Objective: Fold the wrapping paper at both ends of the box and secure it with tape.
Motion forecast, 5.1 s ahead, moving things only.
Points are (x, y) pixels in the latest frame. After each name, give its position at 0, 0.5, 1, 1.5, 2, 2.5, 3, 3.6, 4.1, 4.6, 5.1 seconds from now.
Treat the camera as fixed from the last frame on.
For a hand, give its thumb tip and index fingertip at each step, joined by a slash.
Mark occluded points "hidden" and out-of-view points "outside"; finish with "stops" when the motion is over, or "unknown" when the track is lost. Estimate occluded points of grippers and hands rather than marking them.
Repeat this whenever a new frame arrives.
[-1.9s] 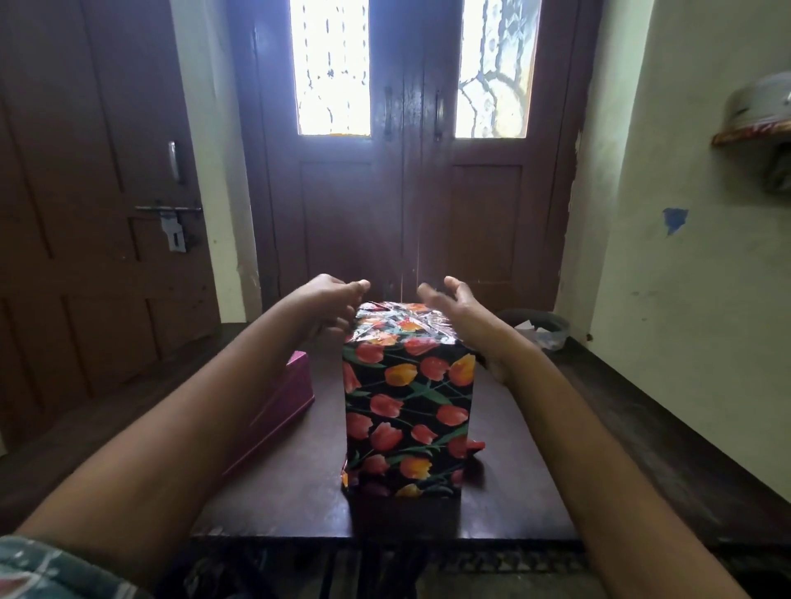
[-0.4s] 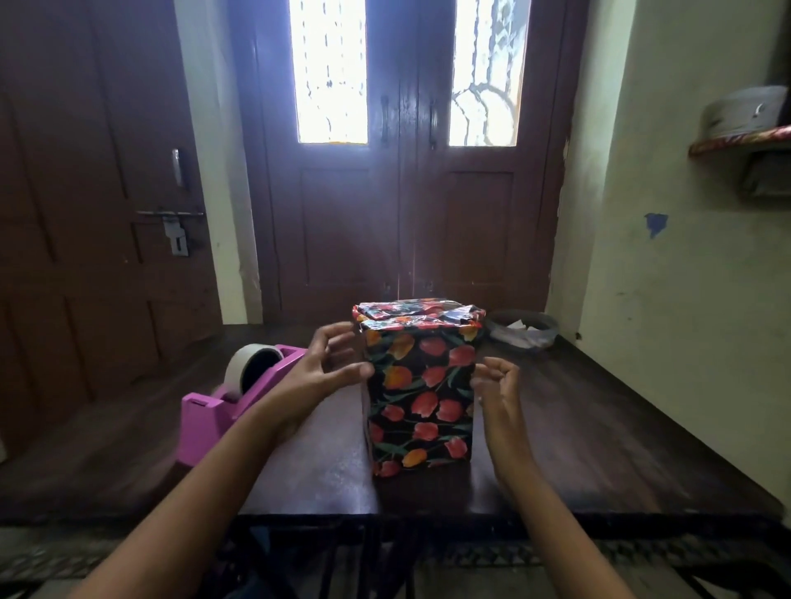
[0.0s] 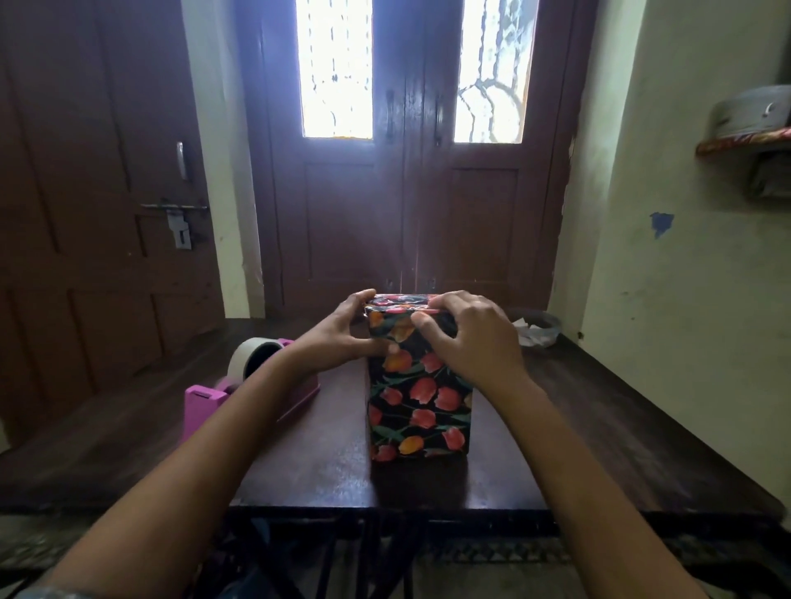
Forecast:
box wrapped in black tulip-print paper: (418, 380) (408, 381) (406, 380) (404, 376) (408, 372) (396, 371) stops
left hand: (401, 354)/(379, 292) (386, 305)/(384, 300) (376, 245)/(377, 256) (383, 232)/(401, 232) (360, 237)/(377, 240) (370, 249)/(355, 220) (368, 354)/(373, 295) (383, 346)/(380, 284) (375, 349)/(383, 295) (375, 350)/(383, 302) (375, 354)/(385, 304)
right hand: (416, 313)/(428, 304) (396, 345)/(414, 305) (378, 326)/(409, 307) (380, 340)/(421, 261) (394, 325)/(427, 309) (393, 307)/(406, 314) (429, 319)/(414, 303) (430, 316)/(426, 311) (434, 294)/(435, 303) (423, 313)/(418, 310) (402, 234)/(395, 239)

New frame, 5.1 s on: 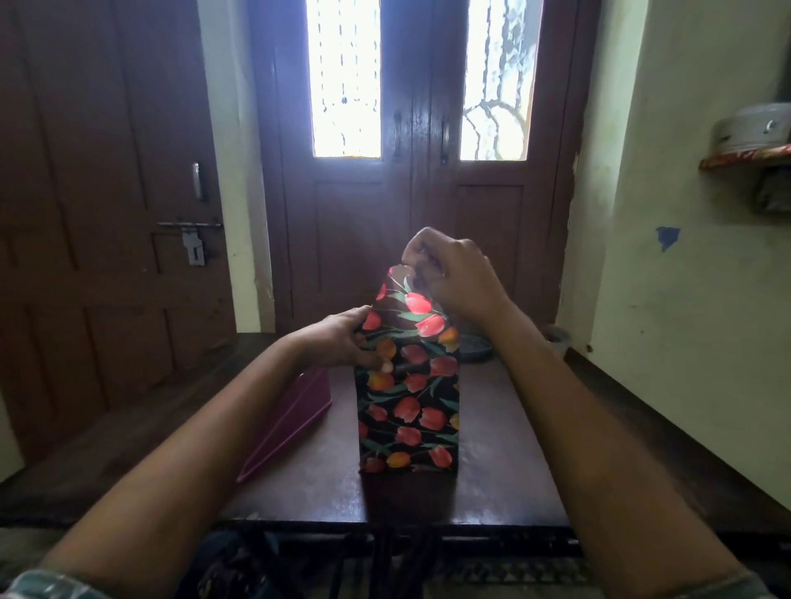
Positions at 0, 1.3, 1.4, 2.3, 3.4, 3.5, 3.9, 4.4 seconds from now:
box wrapped in black tulip-print paper: (408, 385) (415, 380) (416, 381) (443, 383) (451, 385) (455, 385) (455, 387) (451, 382)
left hand: (390, 369)/(398, 320) (386, 292)/(424, 259) (389, 289)/(417, 273) (364, 324)/(365, 275) (407, 332)/(412, 302) (411, 327)/(414, 296) (420, 358)/(418, 303) (410, 365)/(418, 304)
right hand: (415, 253)/(408, 258) (419, 343)/(491, 276) (421, 341)/(491, 276) (464, 344)/(463, 301) (464, 226)/(458, 263) (481, 200)/(474, 217) (458, 270)/(456, 274) (439, 240)/(438, 241)

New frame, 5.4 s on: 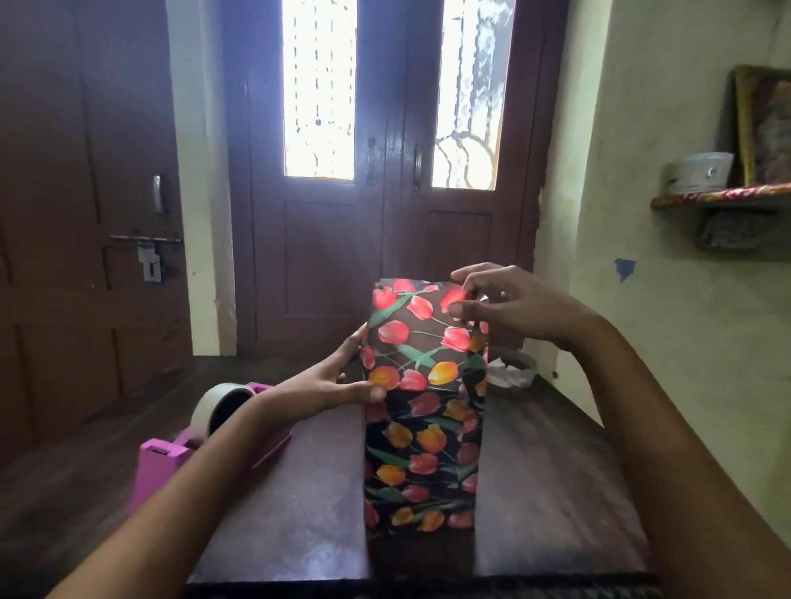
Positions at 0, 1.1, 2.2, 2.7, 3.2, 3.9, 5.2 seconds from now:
box wrapped in black tulip-print paper: (424, 420) (429, 434) (423, 443) stops
left hand: (390, 394)/(387, 322) (402, 422)/(427, 355) (405, 344)/(413, 345) (402, 344)/(411, 342) (416, 347)/(428, 344) (427, 367)/(438, 350) (187, 434)/(177, 450)
right hand: (442, 307)/(454, 317) (403, 345)/(395, 286) (406, 294)/(399, 279) (412, 297)/(403, 296) (445, 368)/(445, 354) (419, 373)/(416, 338) (426, 377)/(420, 357)

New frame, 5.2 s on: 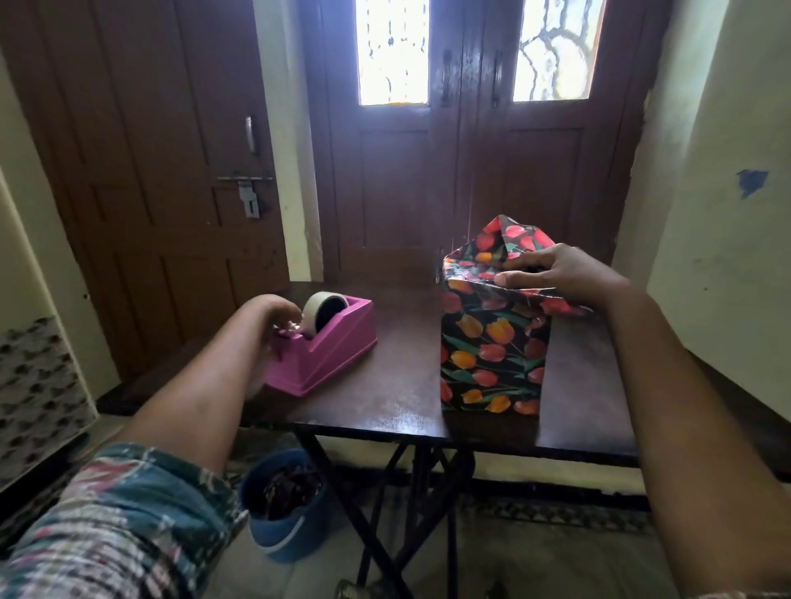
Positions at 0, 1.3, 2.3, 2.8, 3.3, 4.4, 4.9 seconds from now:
left hand: (300, 325)/(295, 336) (284, 355)/(280, 365) (507, 247)/(490, 257) (513, 268)/(500, 268) (504, 268)/(457, 265) (467, 261)/(469, 254) (475, 265)/(471, 255)
right hand: (501, 275)/(494, 265) (498, 275)/(497, 265) (496, 276)/(522, 226) (492, 274)/(520, 230) (492, 277)/(519, 231) (490, 260)/(507, 250) (504, 258)/(507, 256)

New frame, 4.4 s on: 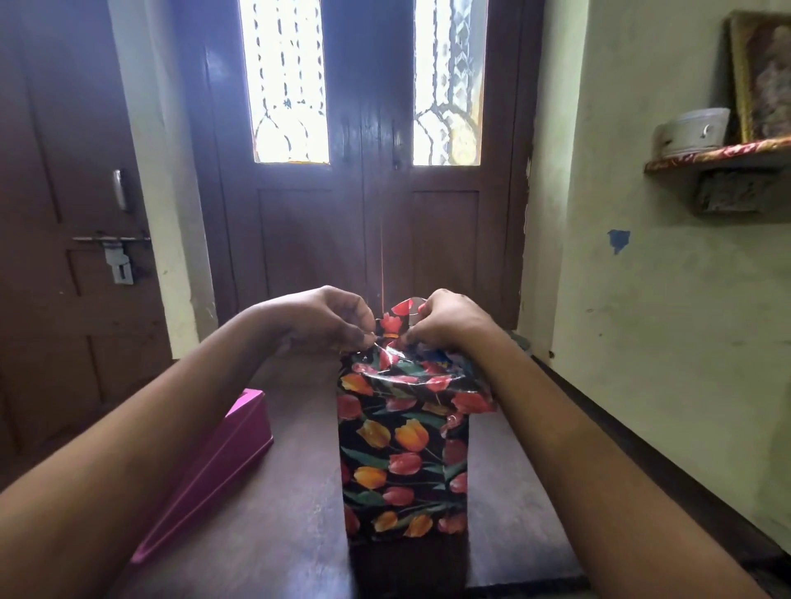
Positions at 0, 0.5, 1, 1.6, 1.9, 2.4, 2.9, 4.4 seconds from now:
left hand: (368, 345)/(370, 337) (377, 351)/(372, 339) (378, 356)/(387, 341) (404, 349)/(451, 343) (403, 341)/(462, 335) (384, 305)/(392, 284) (382, 291)/(381, 293) (387, 319)/(390, 305)
right hand: (395, 341)/(414, 325) (410, 338)/(415, 334) (409, 335)/(422, 340) (452, 322)/(457, 319) (463, 318)/(481, 301) (478, 293)/(466, 293) (465, 337)/(422, 331) (423, 336)/(424, 324)

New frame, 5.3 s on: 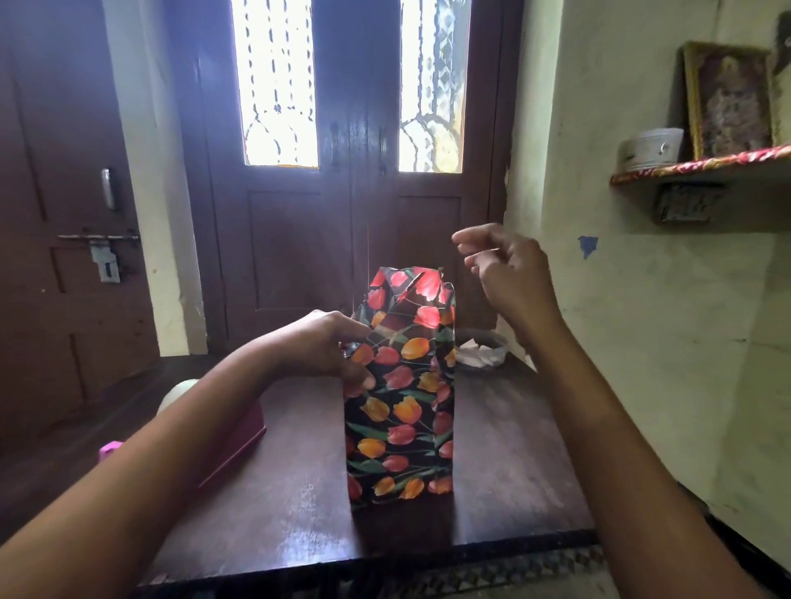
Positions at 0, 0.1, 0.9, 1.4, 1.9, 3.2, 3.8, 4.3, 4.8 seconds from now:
box wrapped in black tulip-print paper: (400, 406) (401, 403) (396, 405) (390, 413) (391, 415) stops
left hand: (374, 384)/(386, 358) (374, 383)/(382, 358) (367, 379)/(377, 353) (362, 377)/(376, 324) (395, 359)/(390, 344) (378, 344)/(381, 340) (189, 396)/(172, 412) (145, 443)/(135, 452) (129, 414)/(132, 423)
right hand: (480, 249)/(453, 236) (462, 289)/(434, 281) (409, 342)/(400, 311) (373, 373)/(376, 327) (385, 377)/(374, 346) (377, 351)/(371, 328) stops

